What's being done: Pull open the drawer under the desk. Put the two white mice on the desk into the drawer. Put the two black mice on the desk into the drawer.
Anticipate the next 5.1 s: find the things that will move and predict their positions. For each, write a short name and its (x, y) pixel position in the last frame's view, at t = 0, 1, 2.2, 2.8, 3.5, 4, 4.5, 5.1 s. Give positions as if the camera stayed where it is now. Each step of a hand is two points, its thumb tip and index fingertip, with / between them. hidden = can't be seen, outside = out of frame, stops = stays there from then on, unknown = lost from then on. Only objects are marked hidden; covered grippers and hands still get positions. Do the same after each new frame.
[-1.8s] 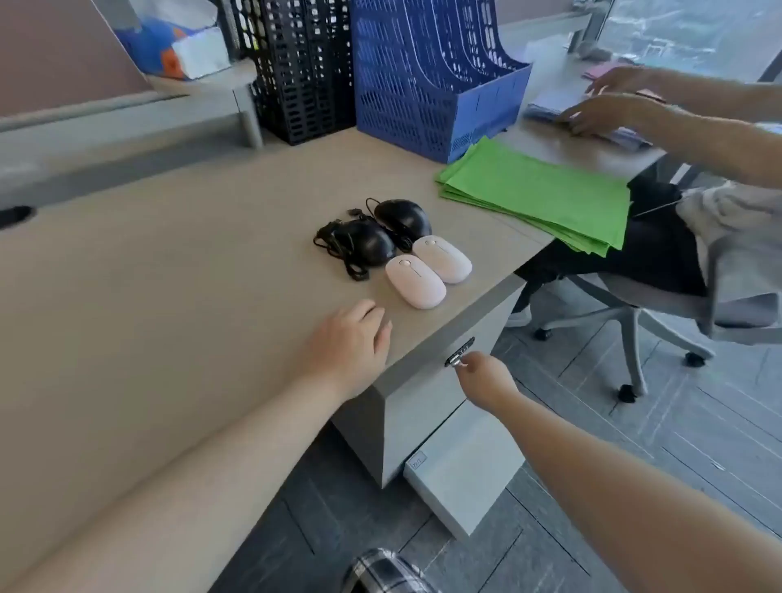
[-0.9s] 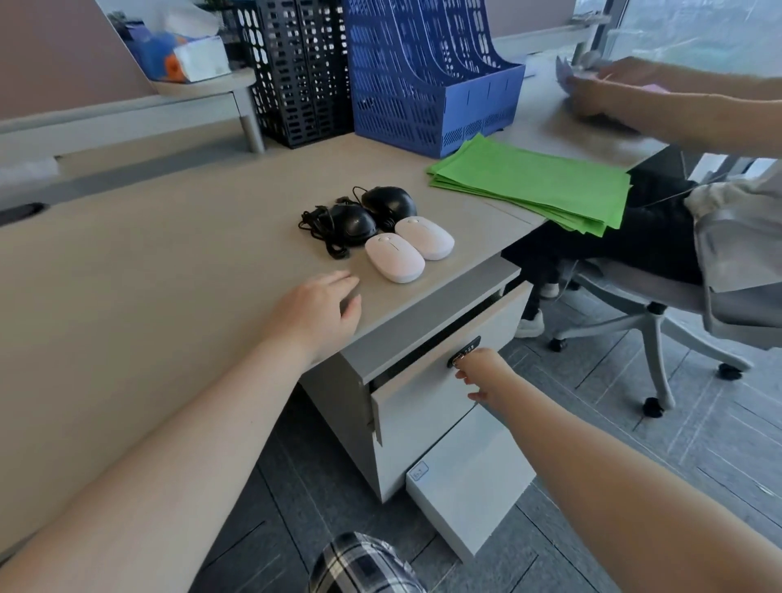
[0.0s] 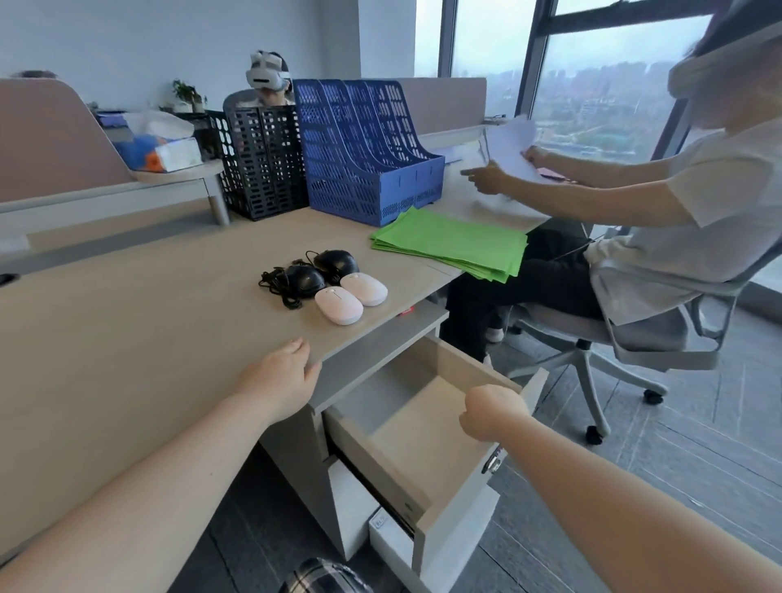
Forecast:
light wooden drawer: (484, 473) (513, 478) stops
white wireless mouse: (338, 304) (340, 304) (405, 369) (388, 425) (395, 414) (390, 423) stops
white wireless mouse: (364, 289) (364, 287) (434, 354) (418, 402) (419, 401) (412, 402) stops
left hand: (315, 359)/(305, 339) (363, 317)/(334, 289) (435, 386)/(386, 345) (420, 433)/(379, 391) (424, 425)/(387, 386) (366, 300)/(359, 302) (328, 290)/(317, 264) (292, 291)/(302, 280)
right hand: (474, 411)/(483, 426) (367, 295)/(375, 277) (439, 371)/(443, 348) (420, 416)/(428, 389) (424, 395)/(424, 376) (372, 289)/(377, 280) (329, 277)/(334, 242) (334, 279)/(339, 263)

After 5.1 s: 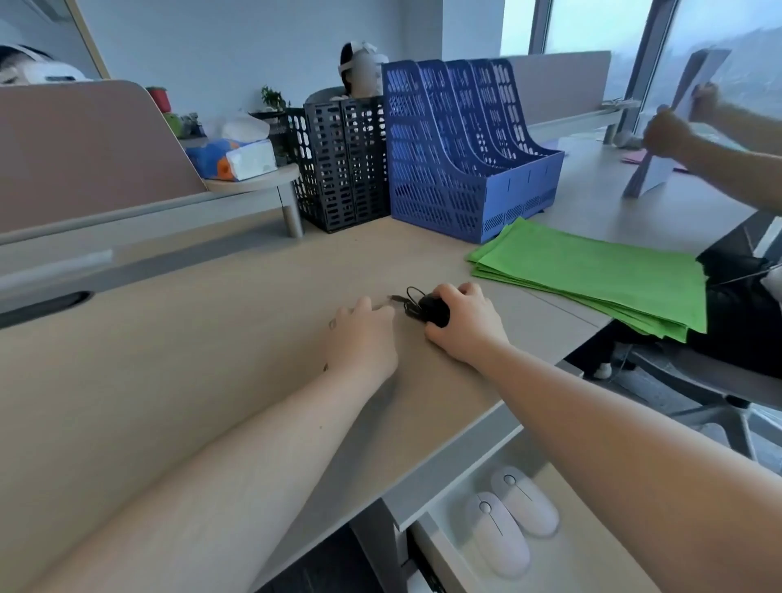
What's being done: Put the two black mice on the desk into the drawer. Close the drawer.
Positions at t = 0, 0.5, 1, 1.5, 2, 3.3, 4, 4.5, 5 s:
light wooden drawer: (574, 562) (574, 562) (574, 562) (574, 562) (574, 562) (574, 562) outside (539, 536) (508, 500)
black wired mouse: (364, 330) (451, 410) outside outside outside outside outside outside hidden
black wired mouse: (437, 311) (554, 388) (670, 570) (631, 573) outside outside outside outside hidden
left hand: (373, 339)/(387, 322) (458, 406)/(477, 375) (610, 580)/(603, 547) outside/(573, 558) outside/(575, 564) (580, 547)/(554, 512) (506, 417)/(487, 371) (409, 373)/(376, 347) (410, 371)/(377, 341)
right hand: (428, 324)/(434, 299) (534, 405)/(534, 366) (625, 572)/(627, 539) (604, 563)/(594, 530) (601, 577)/(585, 538) outside (680, 557)/(671, 551) (591, 492)/(580, 486) (509, 507)/(529, 504)

